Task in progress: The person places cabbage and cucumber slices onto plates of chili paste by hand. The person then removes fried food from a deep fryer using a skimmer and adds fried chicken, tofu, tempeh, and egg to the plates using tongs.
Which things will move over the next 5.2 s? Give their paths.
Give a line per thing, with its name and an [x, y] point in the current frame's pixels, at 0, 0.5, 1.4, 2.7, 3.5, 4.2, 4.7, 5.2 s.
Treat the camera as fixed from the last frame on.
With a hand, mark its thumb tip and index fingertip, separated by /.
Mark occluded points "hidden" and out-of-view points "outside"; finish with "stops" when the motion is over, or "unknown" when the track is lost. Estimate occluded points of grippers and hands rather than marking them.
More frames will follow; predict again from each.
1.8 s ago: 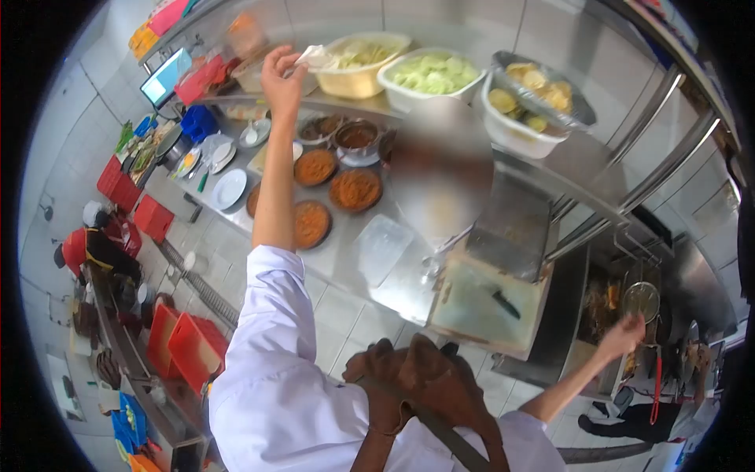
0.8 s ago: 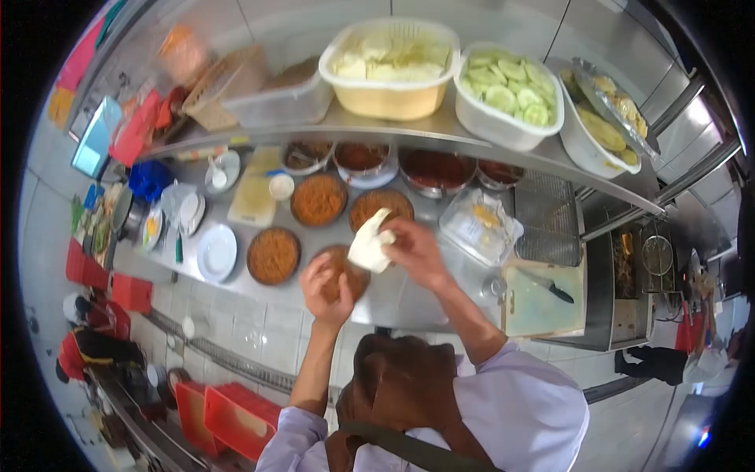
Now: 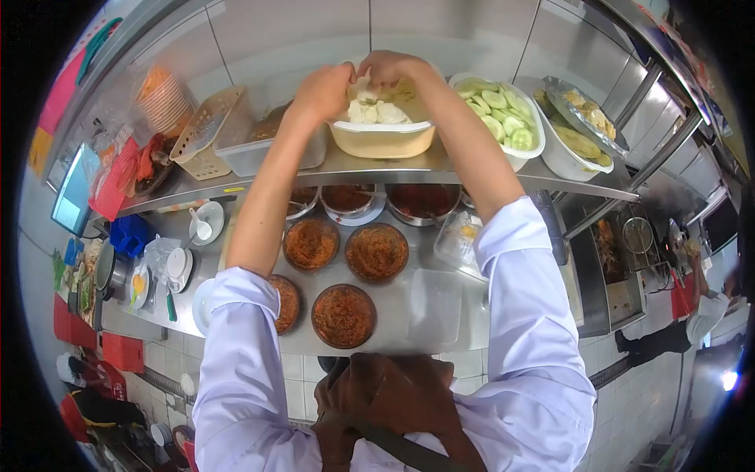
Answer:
pale cabbage leaf piece: hidden [391, 42] [392, 253] [373, 231] stops
pale cabbage leaf piece: hidden hidden hidden [365, 63] [343, 279] [338, 298] stops
left hand: [340, 106]/[347, 78] [343, 109]/[355, 82] [347, 105]/[359, 98] [347, 70]/[345, 50] [329, 276]/[325, 261] [311, 286]/[308, 278] [321, 277]/[315, 265] [292, 283]/[284, 275]
right hand: [367, 81]/[362, 73] [403, 40]/[404, 35] [398, 248]/[392, 238] [416, 209]/[417, 205] [351, 272]/[354, 266] [354, 275]/[357, 269] [364, 88]/[355, 74] [354, 67]/[351, 53]

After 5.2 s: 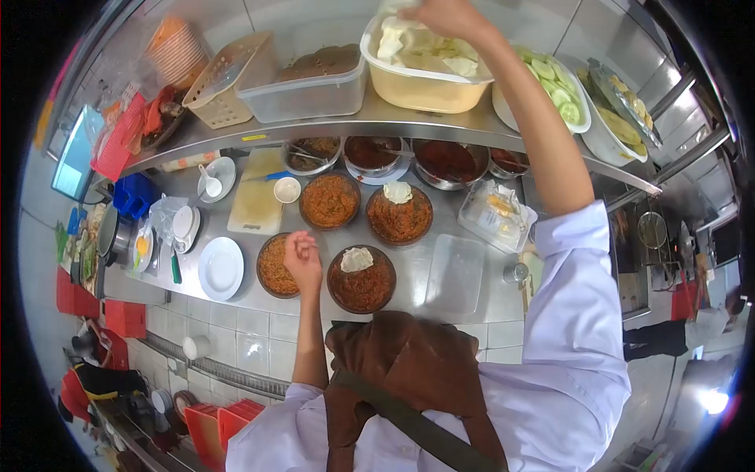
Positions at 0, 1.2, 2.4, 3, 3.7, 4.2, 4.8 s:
pale cabbage leaf piece: [394, 34] [318, 209] [325, 186] stops
pale cabbage leaf piece: hidden hidden hidden [448, 37] [443, 45] [437, 45] [322, 205]
left hand: [312, 242]/[304, 233] [309, 206]/[303, 185] [310, 234]/[302, 228] [326, 208]/[318, 198] [319, 231]/[314, 222] [318, 221]/[313, 215] [299, 211]/[280, 179]
right hand: [408, 12]/outside [325, 208]/[324, 204] [465, 49]/[454, 32] [469, 25]/[459, 11] [470, 64]/[468, 64] [459, 50]/[452, 44] [326, 180]/[302, 162]

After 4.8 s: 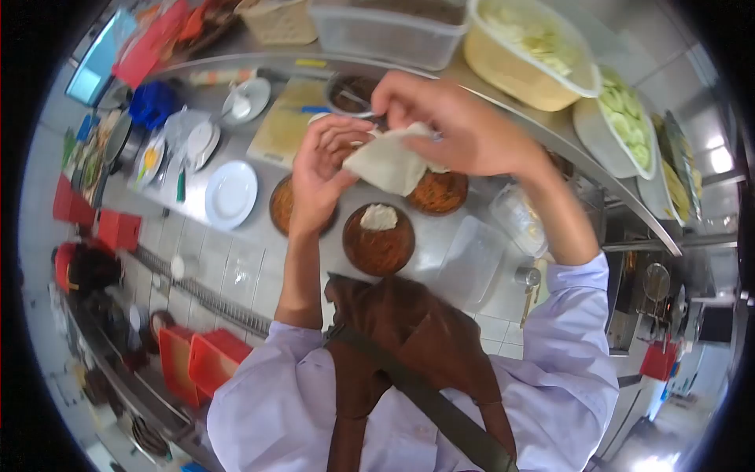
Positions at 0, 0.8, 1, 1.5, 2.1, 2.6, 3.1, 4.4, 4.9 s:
pale cabbage leaf piece: [389, 162] [305, 176] stops
left hand: [359, 160]/[345, 117] [290, 172]/[286, 161] [293, 173]/[290, 160] [297, 171]/[295, 158] [287, 171]/[288, 157] [282, 174]/[272, 157] [272, 176]/[265, 158] [340, 386]/[549, 266] [526, 127]/[550, 84]
right hand: [411, 137]/[390, 108] [300, 167]/[298, 165] [303, 162]/[298, 160] [310, 167]/[310, 165] [310, 166]/[308, 152] [576, 60]/[565, 48] [575, 51]/[568, 34] [646, 119]/[649, 110] [635, 126]/[634, 113]

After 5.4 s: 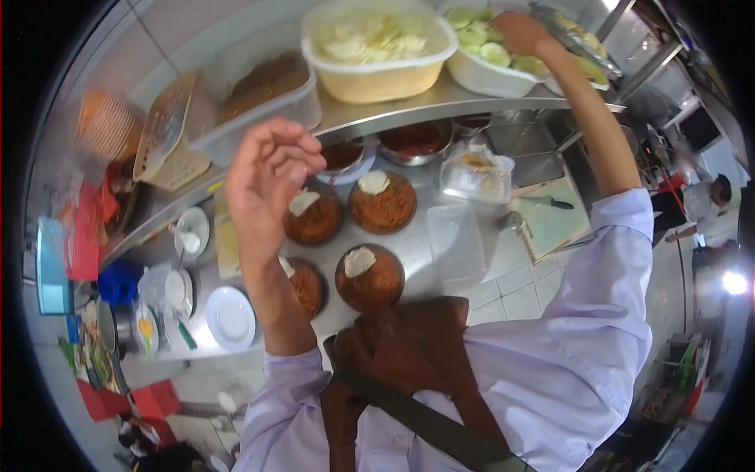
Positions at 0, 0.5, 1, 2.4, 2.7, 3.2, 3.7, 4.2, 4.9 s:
handful of cucumber slices: hidden outside [339, 199] [363, 209] [352, 234] [351, 247] [353, 248] [331, 202] [383, 220]
cucumber slice: hidden hidden hidden [329, 239] [330, 242] [334, 243] hidden hidden [305, 206]
left hand: [304, 165]/[298, 131] [319, 159]/[305, 124] [325, 220]/[311, 204] [323, 254]/[320, 250] [333, 250]/[322, 243] [329, 249]/[325, 244] [336, 250]/[330, 246] [296, 205]/[293, 203] [296, 210]/[294, 201]
right hand: [503, 35]/[494, 22] outside [338, 191]/[338, 184] [361, 209]/[358, 200] [341, 233]/[344, 231] [342, 248]/[341, 243] [339, 249]/[338, 245] [319, 190]/[319, 194] [374, 208]/[372, 209]

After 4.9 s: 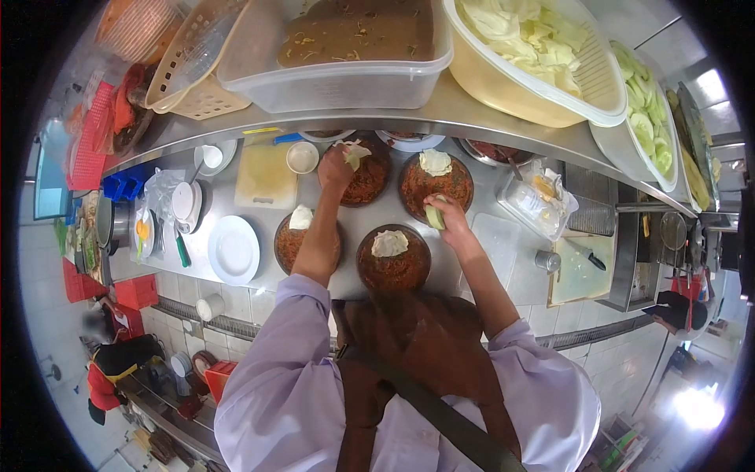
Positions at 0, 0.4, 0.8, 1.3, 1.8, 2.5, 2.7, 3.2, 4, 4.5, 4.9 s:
handful of cucumber slices: [434, 216] [438, 215] [427, 213] [390, 255] [387, 256] [389, 247] [394, 250] [384, 249] stops
cucumber slice: hidden hidden hidden hidden hidden hidden hidden hidden [412, 279] [408, 279] [439, 191]
left hand: [341, 162]/[341, 151] [348, 170]/[356, 160] [371, 188]/[367, 173] [381, 258]/[381, 247] [377, 260]/[377, 249] [374, 249]/[376, 241] [378, 252]/[380, 244] [375, 256]/[376, 245] [376, 259]/[373, 249] [362, 254]/[361, 246] [351, 256]/[348, 248]
right hand: [429, 198]/[427, 198] [435, 196]/[433, 196] [422, 212]/[424, 202] [395, 251]/[391, 244] [384, 267]/[381, 253] [387, 251]/[395, 242] [394, 250]/[402, 243] [394, 252]/[401, 244] [415, 277]/[422, 263] [416, 283]/[418, 271] [445, 191]/[445, 180]

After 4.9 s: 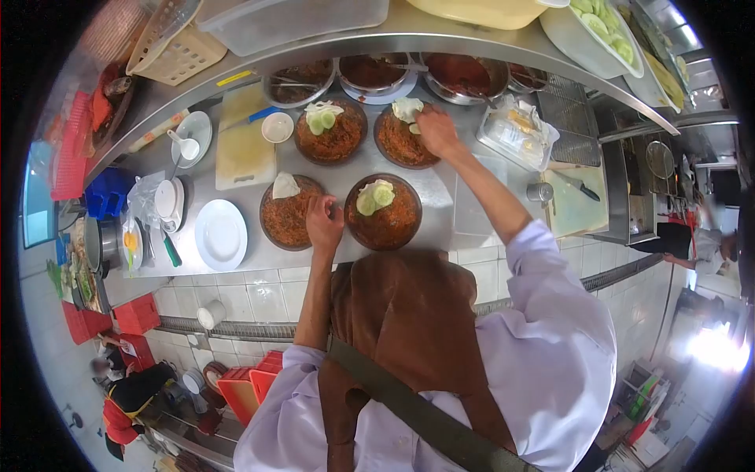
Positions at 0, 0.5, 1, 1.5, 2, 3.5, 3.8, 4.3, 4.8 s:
cucumber slice: [415, 127] [412, 118] [409, 110] stops
cucumber slice: hidden hidden hidden hidden outside [417, 108] [419, 110] [456, 89] [456, 89]
left hand: [337, 209]/[333, 200] [325, 209]/[322, 203] [328, 185]/[324, 174] [316, 197]/[313, 188] [307, 182]/[306, 172] [407, 135]/[412, 113] [404, 129]/[413, 110] [367, 155]/[369, 140] [348, 174]/[347, 159]
right hand: [422, 128]/[420, 119] [401, 108]/[399, 100] outside outside outside [428, 117]/[423, 105] [427, 125]/[420, 114] [480, 97]/[482, 69] [684, 221]/[671, 311]

